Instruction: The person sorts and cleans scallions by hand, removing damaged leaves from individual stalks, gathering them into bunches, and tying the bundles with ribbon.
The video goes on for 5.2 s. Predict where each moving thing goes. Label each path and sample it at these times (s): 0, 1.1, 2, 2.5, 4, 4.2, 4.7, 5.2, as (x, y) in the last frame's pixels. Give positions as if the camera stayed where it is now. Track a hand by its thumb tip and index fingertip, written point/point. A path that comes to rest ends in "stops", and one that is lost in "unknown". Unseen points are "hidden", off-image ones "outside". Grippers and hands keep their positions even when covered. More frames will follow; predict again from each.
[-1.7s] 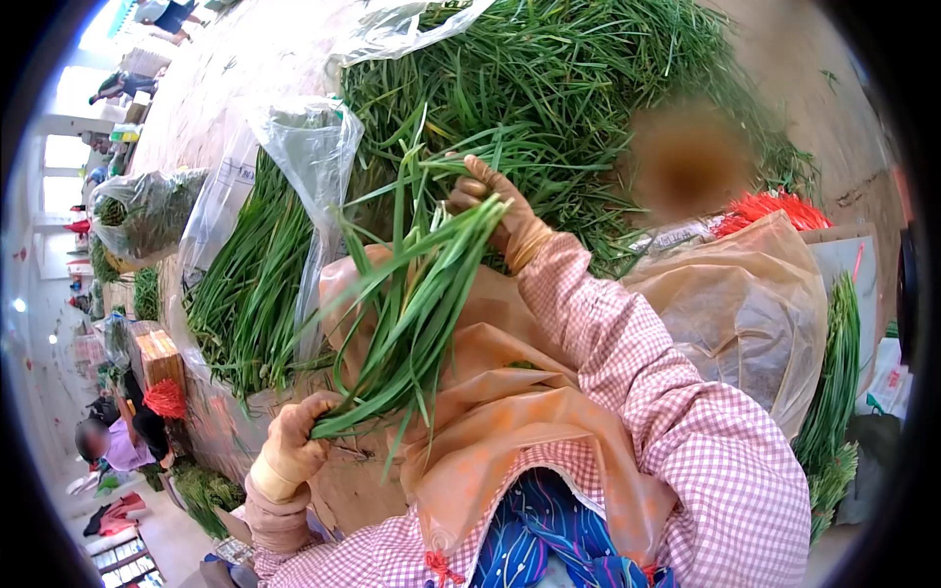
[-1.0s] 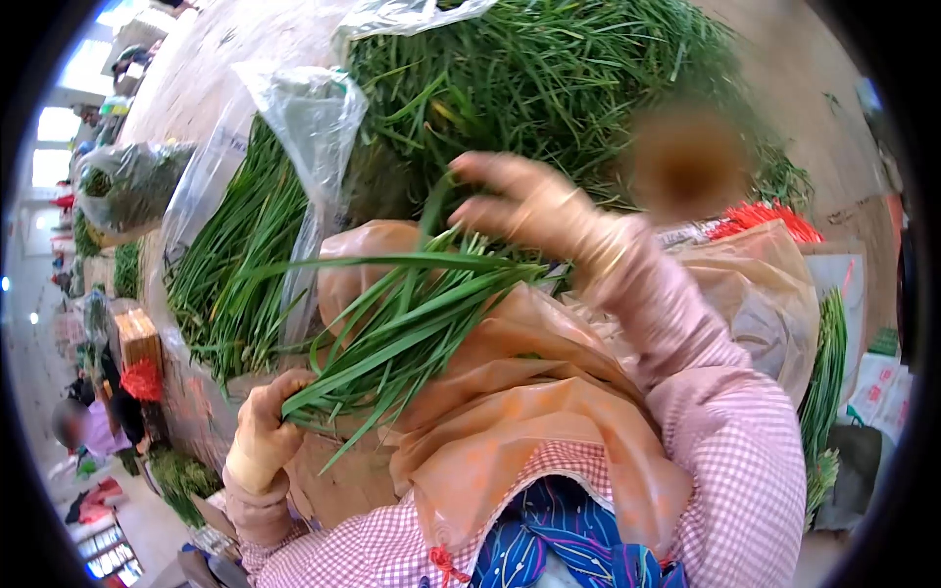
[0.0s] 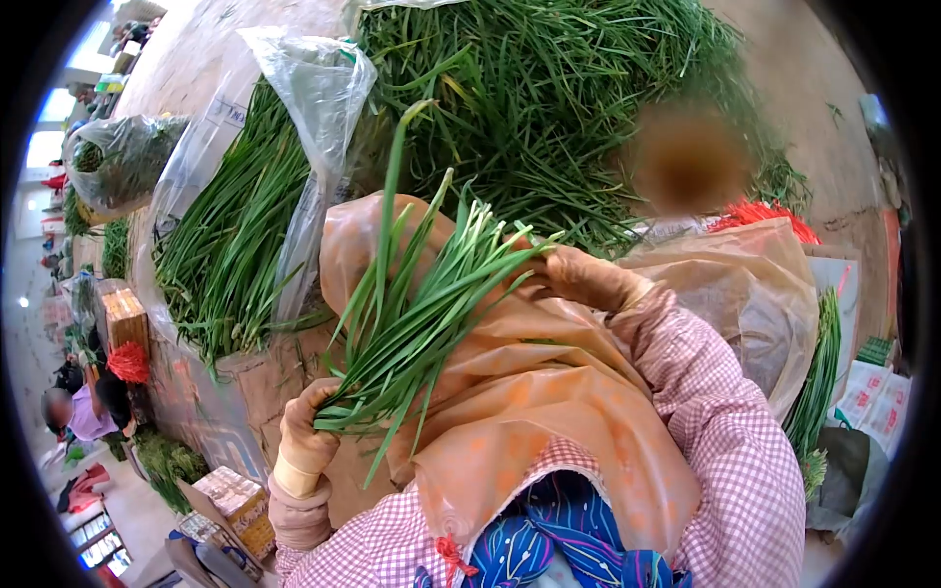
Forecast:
bunch of green scallions: (416, 323) (484, 275) (426, 279) (492, 283) (467, 186) (476, 177) (494, 81) (570, 162)
left hand: (346, 406)/(344, 386) (442, 219)/(458, 199) (465, 256)/(493, 221) (537, 237)/(547, 220) (362, 56)/(379, 42) (386, 42)/(398, 31) outside (507, 35)/(547, 17)
right hand: (536, 275)/(504, 262) (501, 179)/(487, 140) (687, 41)/(660, 23) (537, 66)/(477, 105) (665, 91)/(609, 93) (549, 179)/(553, 159) (520, 185)/(570, 20) (552, 175)/(514, 183)

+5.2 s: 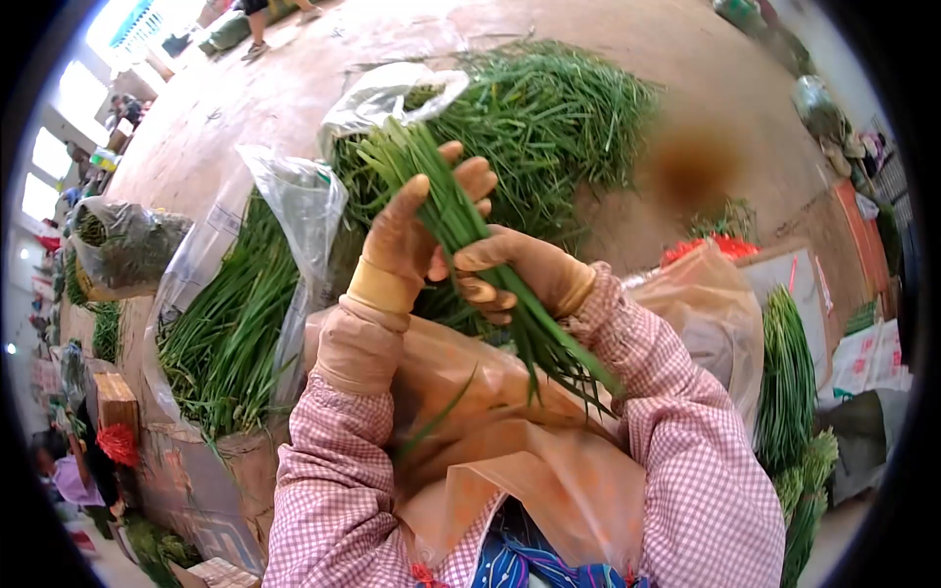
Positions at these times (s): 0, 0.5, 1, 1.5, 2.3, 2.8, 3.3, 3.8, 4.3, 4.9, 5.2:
bunch of green scallions: (478, 250) (448, 252) (458, 258) (455, 257) (453, 255) (437, 275) (460, 261) (460, 262) (453, 266) (450, 255) (502, 250)
left hand: (425, 172)/(456, 146) (333, 182)/(340, 171) (339, 185)/(346, 175) (343, 191)/(345, 186) (343, 182)/(348, 177) (345, 171)/(347, 169) (352, 172)/(361, 164) (359, 168)/(369, 159) (352, 169)/(365, 160) (383, 166)/(398, 146) (505, 201)/(508, 180)
right hand: (463, 260)/(443, 271) (608, 275)/(606, 277) (607, 271)/(602, 283) (614, 233)/(599, 253) (627, 244)/(613, 268) (617, 254)/(603, 257) (631, 240)/(625, 259) (532, 338)/(540, 335) (612, 260)/(599, 261) (616, 240)/(615, 221) (485, 301)/(537, 203)

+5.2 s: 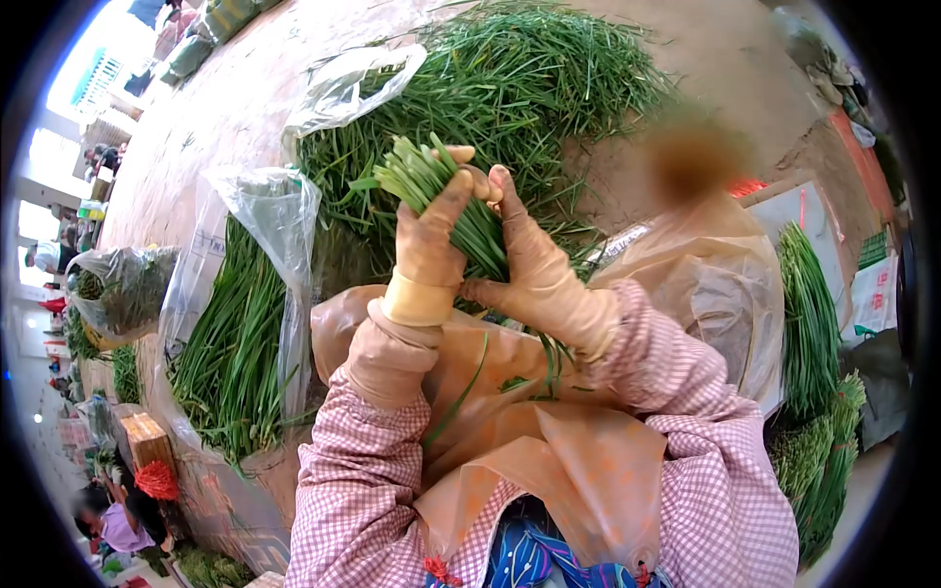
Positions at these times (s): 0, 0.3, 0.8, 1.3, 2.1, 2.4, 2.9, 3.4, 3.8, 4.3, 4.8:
bunch of green scallions: (473, 228) (479, 258) (494, 269) (500, 276) (510, 268) (501, 272) (504, 274) (495, 284) (476, 299) (468, 246) (774, 292)
left hand: (464, 174)/(466, 150) (493, 193)/(501, 178) (529, 226)/(544, 221) (534, 240)/(540, 232) (542, 236)/(556, 228) (529, 228)/(539, 227) (542, 236)/(560, 227) (552, 248)/(565, 239) (547, 224)/(548, 232) (467, 174)/(480, 178) (390, 161)/(406, 173)
right hand: (468, 286)/(504, 169) (519, 197)/(530, 122) (616, 27)/outside (504, 209)/(504, 184) (552, 188)/(552, 172) (530, 196)/(530, 180) (539, 175)/(535, 168) (654, 44)/(643, 39) (520, 109)/(478, 103) (479, 266)/(488, 186) (744, 316)/(740, 280)

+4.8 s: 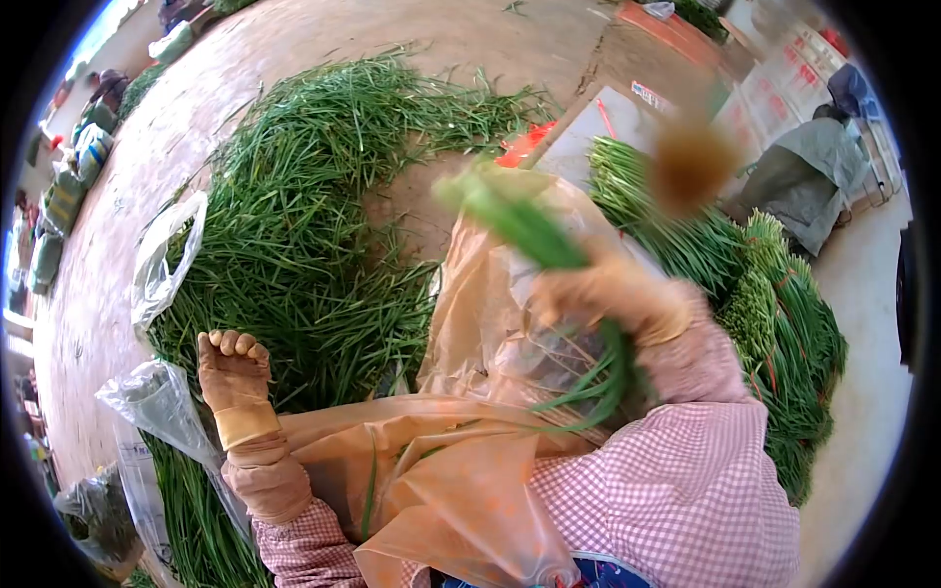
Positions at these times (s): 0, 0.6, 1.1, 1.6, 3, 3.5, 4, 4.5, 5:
bunch of green scallions: (551, 253) (649, 217) (692, 202) hidden hidden hidden hidden hidden hidden
left hand: (198, 334)/(211, 340) (222, 327)/(240, 324) (237, 313)/(257, 299) (229, 567)/(230, 552) outside outside outside outside outside
right hand: (542, 291)/(528, 254) (637, 207)/(645, 163) (566, 232)/(569, 196) (232, 438)/(220, 432) (209, 572)/(181, 567) (198, 568)/(175, 565) (208, 567)/(186, 563) (197, 574)/(189, 567) outside

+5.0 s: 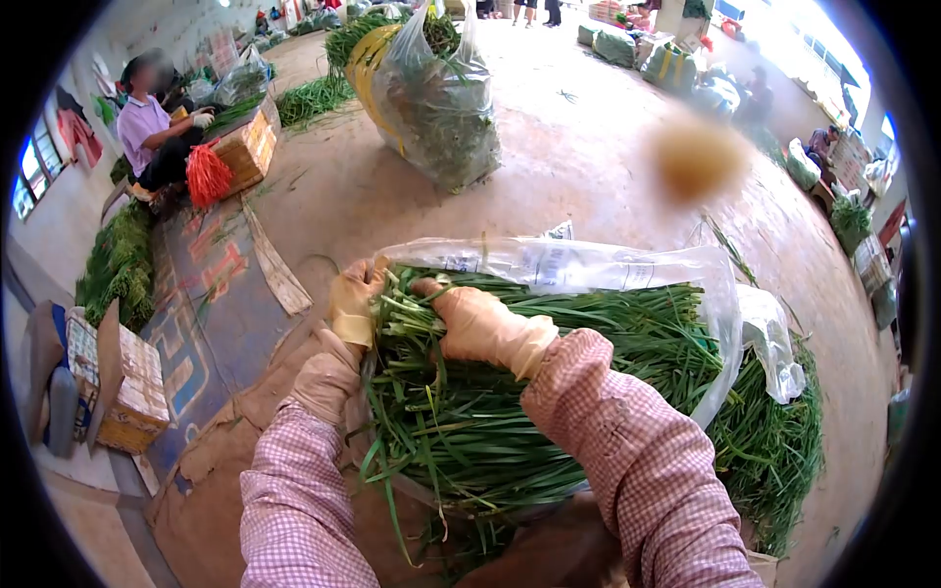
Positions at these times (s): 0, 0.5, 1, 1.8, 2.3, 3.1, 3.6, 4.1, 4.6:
bunch of green scallions: (478, 323) (577, 311) (590, 331) (611, 359) (708, 494) (698, 575) (693, 574) (713, 586) (707, 576)
left hand: (387, 262)/(382, 277) (373, 259)/(366, 248) (535, 320)/(542, 241) (504, 330)/(502, 296) (518, 334)/(506, 293) (801, 550)/(788, 519) (763, 567)/(741, 557) outside outside
right hand: (430, 342)/(415, 287) (553, 282)/(560, 255) (566, 333)/(578, 293) (585, 347)/(596, 315) (843, 456)/(834, 454) (784, 549)/(777, 548) (777, 549)/(771, 545) (769, 543)/(763, 540) (759, 539)/(753, 537)

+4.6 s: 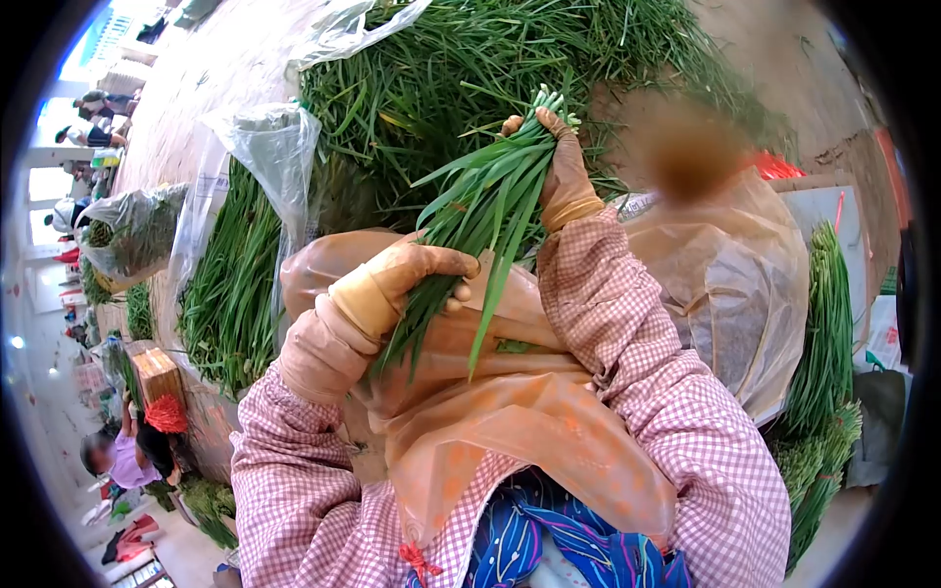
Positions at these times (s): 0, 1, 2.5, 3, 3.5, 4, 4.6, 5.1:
bunch of green scallions: (478, 220) (392, 39) (367, 288) (375, 289) (369, 294) (371, 291) (373, 292) (380, 293)
left hand: (464, 256)/(473, 257) (402, 77)/(380, 55) (332, 395)/(341, 369) (326, 394)/(348, 393) (323, 400)/(321, 417) (333, 399)/(352, 385) (336, 389)/(344, 390) (335, 384)/(364, 394)
right hand: (538, 110)/(522, 119) (444, 170)/(389, 177) (376, 208)/(369, 185) (528, 43)/(509, 50) (415, 137)/(412, 142) (373, 192)/(375, 190) (398, 171)/(391, 186) (404, 203)/(403, 200)

